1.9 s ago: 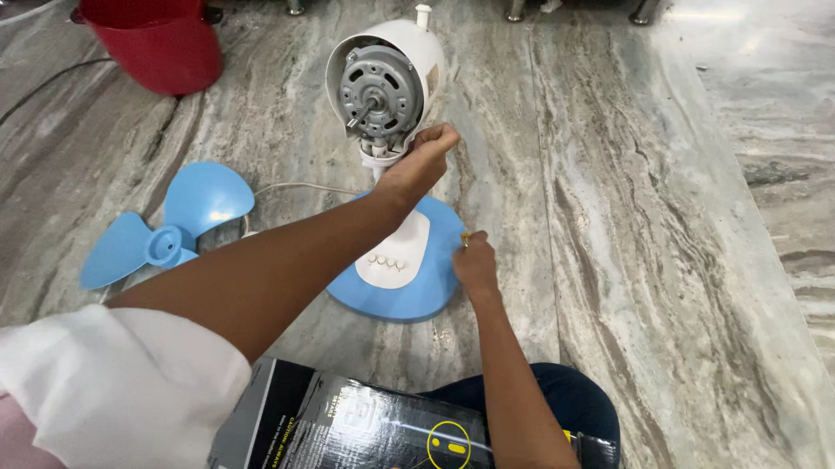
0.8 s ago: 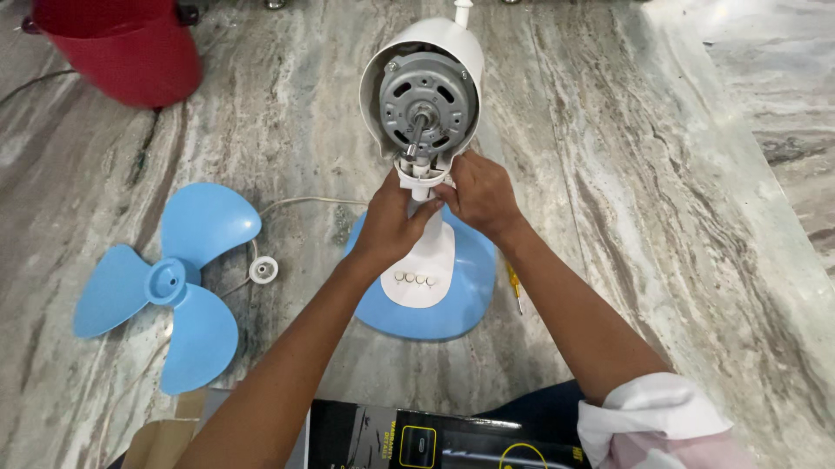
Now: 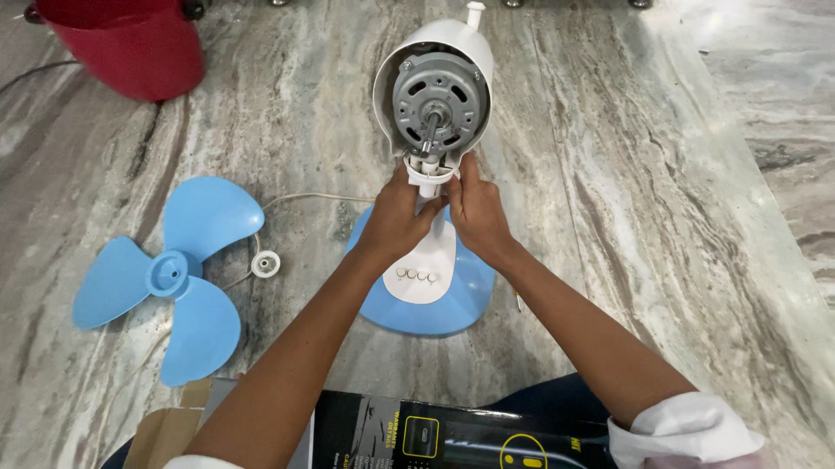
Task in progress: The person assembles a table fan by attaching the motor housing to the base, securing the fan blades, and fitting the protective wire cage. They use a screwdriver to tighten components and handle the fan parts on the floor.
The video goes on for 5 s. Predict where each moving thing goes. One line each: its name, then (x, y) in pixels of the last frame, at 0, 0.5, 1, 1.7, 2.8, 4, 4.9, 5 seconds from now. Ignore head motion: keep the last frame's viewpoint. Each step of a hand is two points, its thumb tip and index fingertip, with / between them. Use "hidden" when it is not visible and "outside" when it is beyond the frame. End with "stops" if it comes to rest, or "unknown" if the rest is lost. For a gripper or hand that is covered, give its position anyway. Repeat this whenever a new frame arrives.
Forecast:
right hand: (450, 173)/(460, 149) (443, 185)/(470, 172) (449, 175)/(452, 148) (460, 169)/(452, 195) (451, 185)/(439, 177) (439, 193)/(442, 191) (443, 184)/(461, 172) (429, 183)/(442, 159)

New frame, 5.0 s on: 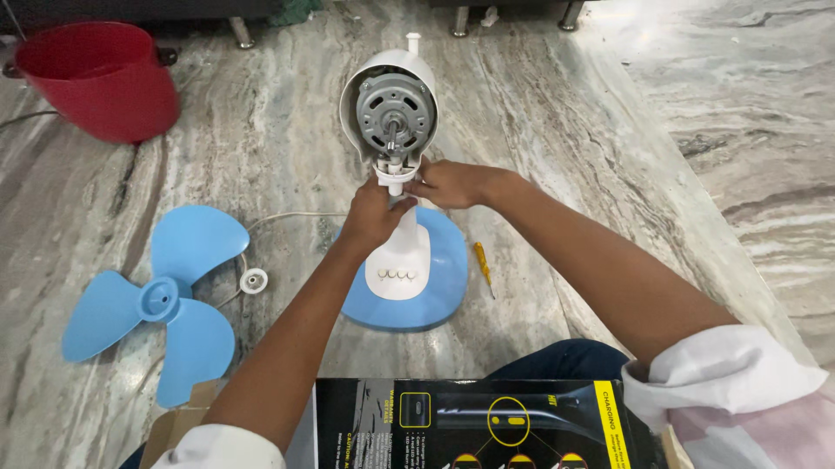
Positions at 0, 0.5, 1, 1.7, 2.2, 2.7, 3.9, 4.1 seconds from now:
white table fan with blue base: (397, 190) (394, 189) (391, 191) (389, 193) (391, 196) (393, 190) (382, 207) (390, 204)
yellow screwdriver: (483, 267) (483, 267) (483, 267) (478, 256) (466, 230) (393, 218) (431, 245) (447, 246)
left hand: (414, 203)/(398, 173) (414, 204)/(395, 172) (412, 205)/(392, 172) (408, 202)/(389, 168) (288, 137)/(295, 132) (426, 78)/(411, 54) (418, 106)/(392, 43) (423, 101)/(395, 36)
right hand: (396, 187)/(405, 166) (404, 197)/(435, 199) (413, 193)/(430, 188) (472, 250)/(488, 241) (458, 243)/(468, 227) (373, 217)/(406, 189) (409, 230)/(408, 231) (443, 210)/(418, 216)

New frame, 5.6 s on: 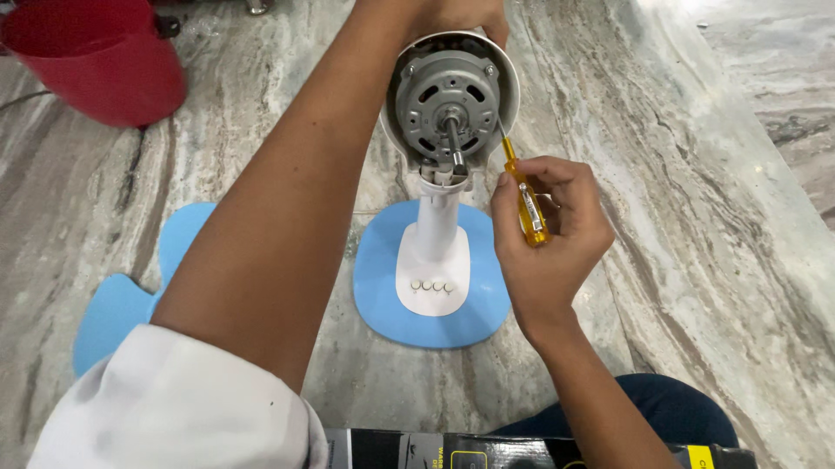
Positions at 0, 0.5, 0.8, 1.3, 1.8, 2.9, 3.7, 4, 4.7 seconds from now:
yellow screwdriver: (521, 189) (514, 223) (474, 238) (466, 238) (544, 208) (555, 144) (561, 133) (551, 138) (515, 168)
left hand: (486, 72)/(473, 70) (487, 65)/(476, 60) (491, 60)/(481, 55) (491, 52)/(485, 46) (480, 27)/(471, 32) (468, 48)/outside (462, 31)/outside (454, 55)/outside (466, 57)/outside
right hand: (506, 178)/(524, 169) (499, 208)/(512, 201) (459, 226)/(472, 218) (453, 230)/(465, 224) (536, 190)/(512, 185) (506, 128)/(534, 146) (507, 117)/(539, 129) (497, 125)/(534, 130) (499, 143)/(488, 151)

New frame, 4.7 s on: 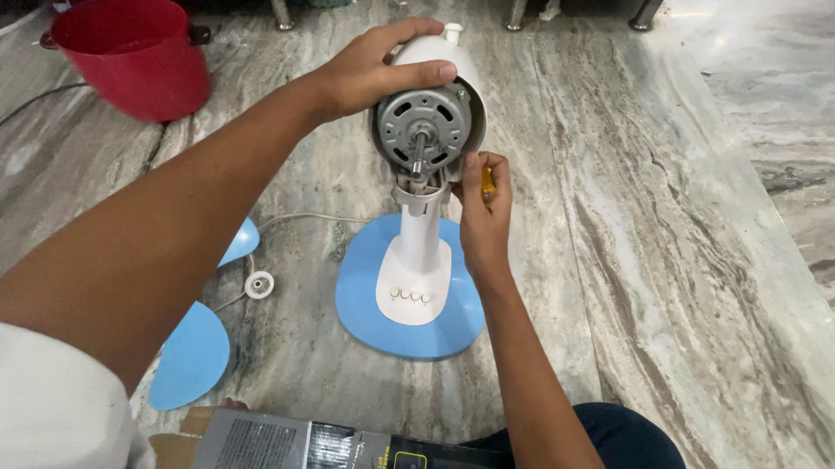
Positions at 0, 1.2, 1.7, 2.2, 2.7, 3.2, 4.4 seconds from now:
white table fan with blue base: (420, 199) (425, 209) (417, 230) (397, 248) (431, 253) (438, 254) (436, 261)
yellow screwdriver: (488, 182) (486, 188) (470, 227) (492, 200) (573, 207) (583, 197) (585, 168)
left hand: (445, 79)/(439, 28) (461, 136)/(412, 45) (414, 183)/(451, 85) (373, 213)/(427, 110) (395, 229)/(487, 89) (397, 235)/(442, 75) (389, 248)/(420, 90)
right hand: (474, 158)/(466, 165) (466, 165)/(472, 179) (416, 220)/(460, 212) (521, 191)/(469, 162) (531, 234)/(556, 169) (550, 219)/(561, 151) (538, 222)/(569, 166)

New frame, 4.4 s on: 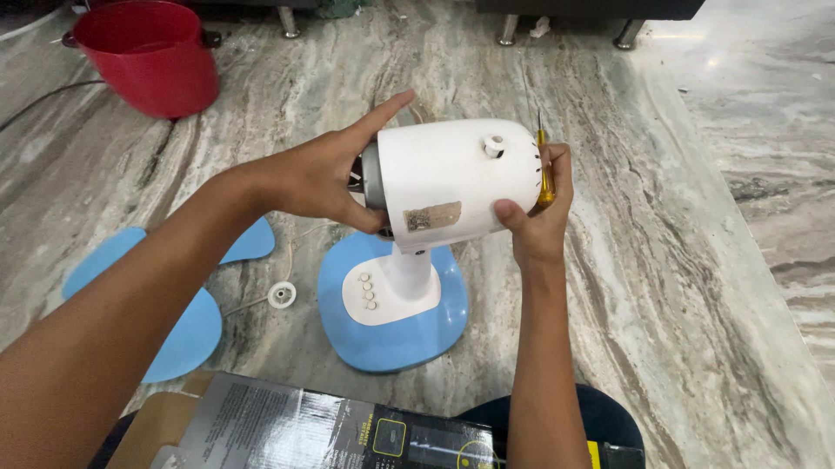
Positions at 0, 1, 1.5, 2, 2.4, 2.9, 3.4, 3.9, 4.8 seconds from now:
white table fan with blue base: (415, 242) (413, 240) (405, 244) (407, 246) (402, 248) (413, 250) (407, 261) (409, 259) (358, 224)
yellow screwdriver: (544, 163) (515, 192) (501, 189) (500, 190) (498, 192) (509, 188) (509, 193) (507, 218) (429, 213)
left hand: (373, 229)/(404, 91) (349, 247)/(373, 141) (390, 247)/(392, 119) (403, 245)/(395, 117) (425, 247)/(421, 154) (446, 252)/(445, 163) (402, 289)/(396, 123) (409, 278)/(389, 137) (271, 221)/(286, 88)
right hand: (502, 206)/(534, 162) (482, 221)/(491, 162) (457, 229)/(484, 169) (464, 232)/(488, 182) (466, 239)/(486, 179) (466, 251)/(491, 177) (462, 252)/(497, 184) (445, 250)/(484, 185) (355, 223)/(416, 204)

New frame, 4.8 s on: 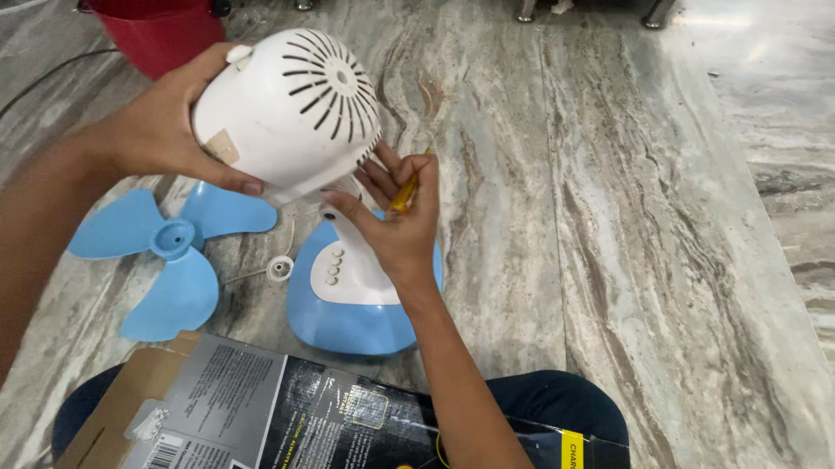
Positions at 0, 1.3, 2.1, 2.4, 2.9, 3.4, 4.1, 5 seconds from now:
white table fan with blue base: (337, 198) (376, 220) (371, 226) (372, 225) (372, 227) (367, 229) stops
yellow screwdriver: (408, 189) (430, 196) (420, 201) (419, 205) (417, 205) (406, 208) (400, 210) (401, 215)
left hand: (250, 191)/(265, 59) (266, 268)/(262, 214) (280, 263)/(272, 221) (284, 242)/(240, 198) (291, 236)/(257, 180) (298, 244)/(267, 181) (308, 254)/(278, 191) (283, 266)/(273, 201)
right hand: (334, 197)/(395, 179) (404, 235)/(418, 206) (402, 240)/(408, 214) (401, 238)/(405, 215) (404, 241)/(404, 217) (376, 245)/(392, 213) (376, 210)/(386, 207) (377, 214)/(386, 213)

